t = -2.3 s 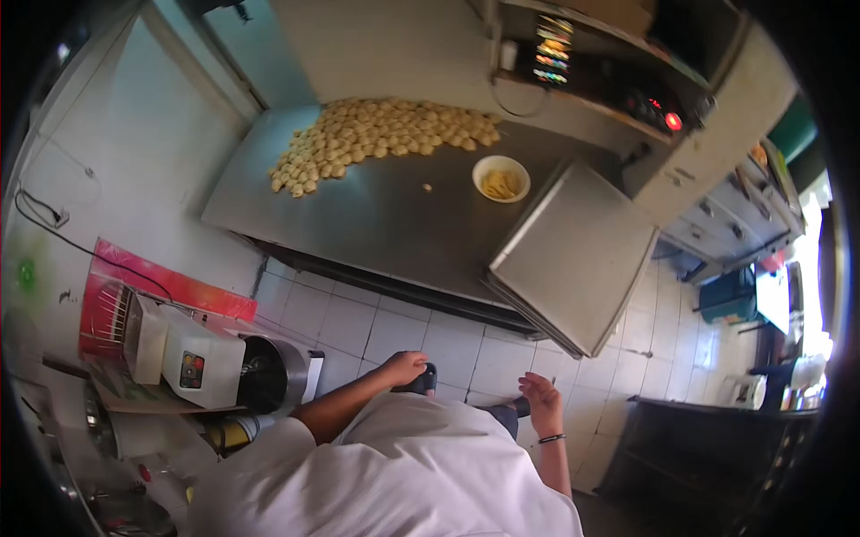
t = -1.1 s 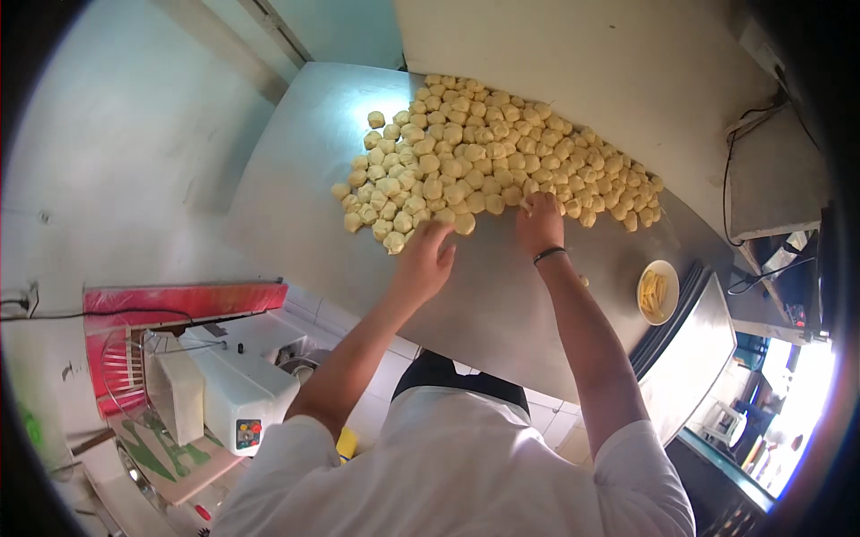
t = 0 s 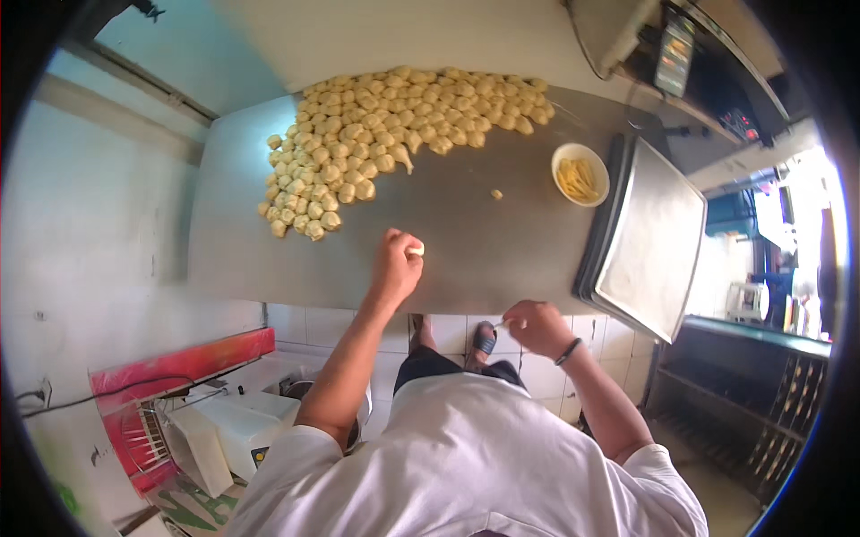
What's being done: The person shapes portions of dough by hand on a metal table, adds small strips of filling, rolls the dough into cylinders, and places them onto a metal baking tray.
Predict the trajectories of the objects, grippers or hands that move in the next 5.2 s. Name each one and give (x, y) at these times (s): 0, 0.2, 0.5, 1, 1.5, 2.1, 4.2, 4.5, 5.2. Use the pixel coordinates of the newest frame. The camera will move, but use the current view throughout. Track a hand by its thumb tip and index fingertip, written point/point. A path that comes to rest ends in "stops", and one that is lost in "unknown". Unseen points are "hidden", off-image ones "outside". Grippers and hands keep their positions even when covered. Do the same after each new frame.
pale dough portion: (415, 250) (458, 228) (458, 232) (458, 238) (462, 247) stops
pale dough portion: (503, 324) (543, 224) (522, 236) (520, 236) (529, 243) stops
left hand: (411, 254)/(414, 247) (444, 229)/(454, 222) (467, 263)/(469, 241) (475, 266)/(462, 238) (442, 264)/(422, 241) (444, 267)/(424, 244) (546, 285)/(551, 259) (554, 307)/(560, 289) (540, 309)/(546, 303)
right hand: (512, 320)/(508, 322) (548, 243)/(540, 237) (514, 268)/(511, 241) (492, 268)/(502, 247) (672, 99)/(670, 90) (662, 83)/(661, 73) (546, 276)/(538, 276) (549, 300)/(540, 301) (542, 308)/(534, 308)

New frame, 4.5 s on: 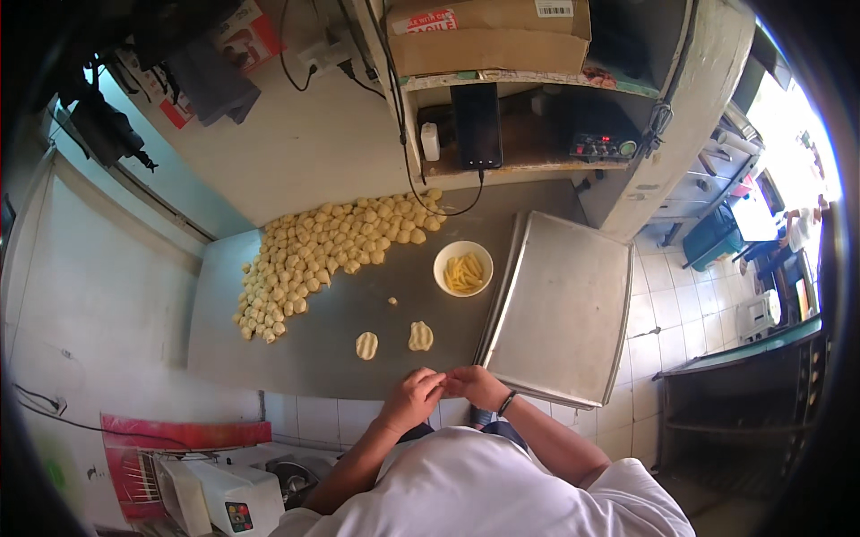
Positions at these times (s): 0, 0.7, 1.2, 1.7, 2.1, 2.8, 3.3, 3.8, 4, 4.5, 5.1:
yellow filling strip: hidden hidden hidden hidden (443, 369) (430, 371) (425, 377) (421, 384) (419, 387) stops
left hand: (441, 388)/(443, 373) (426, 391)/(428, 385) (431, 383)/(431, 379) (435, 375)/(433, 372) (432, 375)/(431, 372) (421, 377)/(419, 373) (415, 378)/(413, 373) (413, 389)/(411, 386) (409, 390)/(407, 388) stops
right hand: (445, 384)/(442, 385) (434, 390)/(433, 392) (440, 382)/(439, 380) (447, 365)/(442, 364) (481, 248)/(479, 218) (483, 229)/(484, 195) (424, 377)/(423, 373) (428, 383)/(426, 378) (466, 298)/(460, 292) (510, 150)/(517, 138) (510, 194)/(512, 185)

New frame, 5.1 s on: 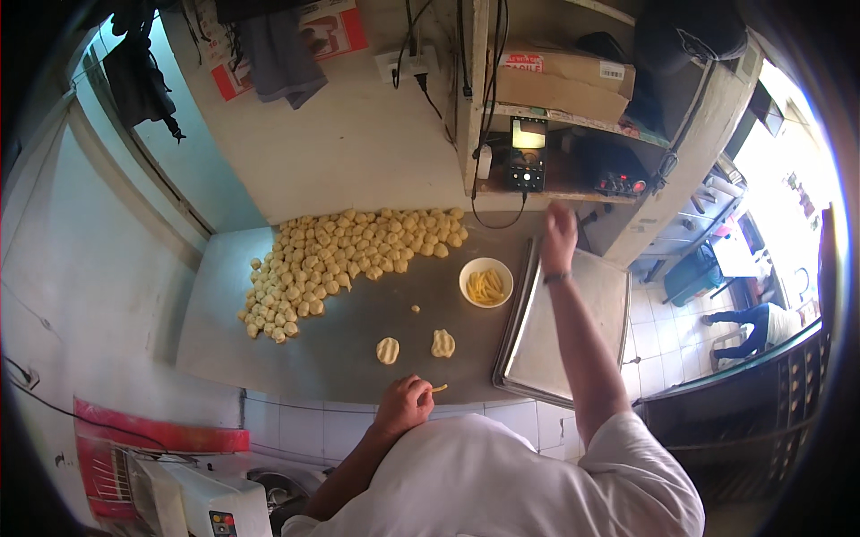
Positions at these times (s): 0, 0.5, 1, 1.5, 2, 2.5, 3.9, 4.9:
left hand: (429, 393)/(428, 391) (435, 388)/(433, 386) (439, 394)/(437, 392) (396, 348)/(395, 346) (393, 343)/(395, 338) (389, 346)/(394, 342) (393, 386)/(392, 366) (417, 334)/(414, 328)
right hand: (540, 216)/(542, 209) (443, 389)/(440, 383) (445, 395)/(444, 396) (448, 350)/(448, 347) (448, 346)/(443, 340) (440, 342)/(438, 339) (442, 387)/(438, 370) (429, 339)/(433, 337)

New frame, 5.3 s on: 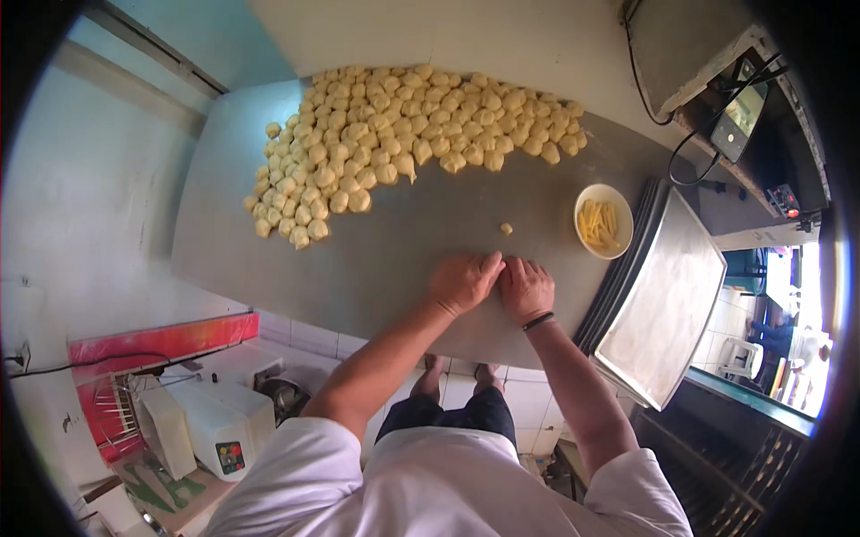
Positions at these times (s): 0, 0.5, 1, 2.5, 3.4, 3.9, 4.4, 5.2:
pale dough portion: hidden hidden (452, 315) (698, 245) stops
pale dough portion: hidden hidden (526, 325) (709, 269) stops
pale dough portion: hidden hidden hidden hidden (455, 154) (430, 302) (439, 324) (476, 275)
pale dough portion: hidden hidden hidden hidden (482, 188) (478, 181) (527, 359) (543, 291)
left hand: (497, 272)/(494, 260) (492, 266)/(482, 223) (442, 331)/(444, 299) (500, 292)/(509, 277) (464, 171)/(464, 161) (434, 320)/(434, 315) (433, 332)/(435, 323) (485, 312)/(478, 276)
right hand: (506, 276)/(512, 269) (504, 265)/(530, 231) (513, 338)/(524, 311) (570, 264)/(567, 248) (521, 314)/(525, 306) (478, 210)/(475, 185) (532, 365)/(530, 364) (526, 328)/(535, 294)

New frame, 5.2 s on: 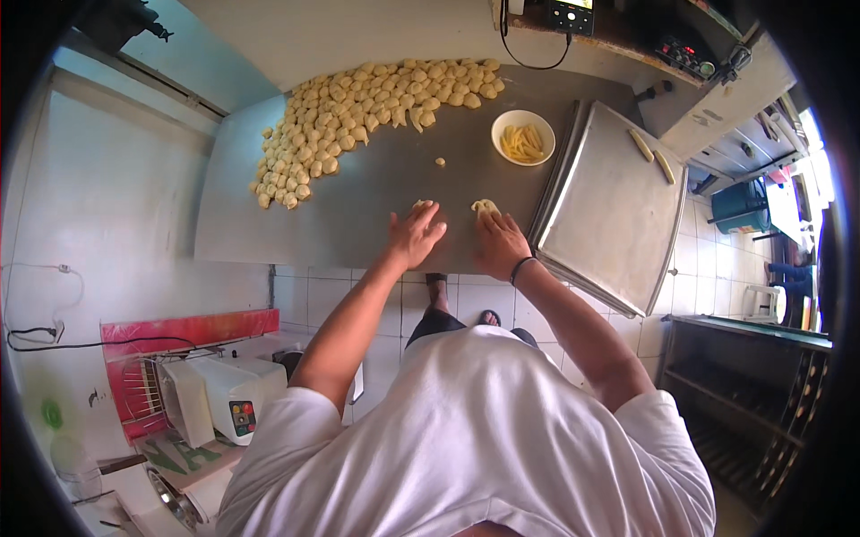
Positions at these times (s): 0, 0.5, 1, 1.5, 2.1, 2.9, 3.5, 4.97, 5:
pale dough portion: (423, 207) (414, 223) stops
yellow filling strip: hidden hidden hidden (515, 145) (521, 161) (524, 215) (524, 258) hidden hidden
left hand: (439, 238)/(430, 211) (433, 277)/(425, 247) (402, 227)/(405, 212) (511, 146)/(516, 151) (516, 162)/(516, 164) (489, 182)/(486, 174) (521, 255)/(524, 240) (426, 204)/(429, 203) (426, 204)/(430, 203)
right hand: (479, 247)/(480, 215) (486, 248)/(488, 232) (544, 157)/(549, 164) (521, 156)/(520, 152) (525, 171)/(523, 168) (513, 139)/(513, 135) (535, 263)/(526, 264) (491, 204)/(482, 201) (490, 204)/(481, 202)

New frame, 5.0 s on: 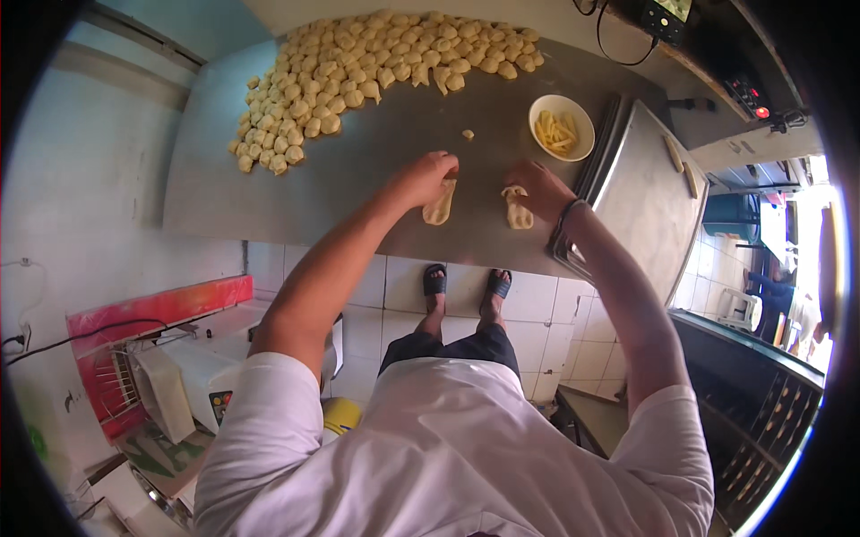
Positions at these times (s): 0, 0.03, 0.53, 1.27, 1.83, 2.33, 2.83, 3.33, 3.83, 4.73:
pale dough portion: (439, 203) (438, 202) (444, 207) hidden hidden (437, 233) (551, 202) (661, 138) (651, 130) (651, 130)
pale dough portion: (517, 208) (518, 207) (518, 221) hidden hidden (502, 242) (631, 214) (689, 201) stops
left hand: (446, 181)/(449, 179) (445, 180)/(449, 179) (442, 203)/(450, 189) (479, 186)/(476, 173) (467, 221)/(453, 180) (436, 249)/(434, 213) (536, 192)/(537, 189) (635, 142)/(647, 135) (466, 211)/(475, 198) (315, 141)/(313, 127)
right hand: (518, 190)/(509, 185) (517, 189)/(507, 185) (523, 228)/(519, 213) (497, 193)/(505, 194) (489, 219)/(502, 182) (493, 257)/(507, 225) (635, 228)/(632, 216) (680, 226)/(687, 213) (569, 173)/(559, 158) (413, 250)/(412, 241)

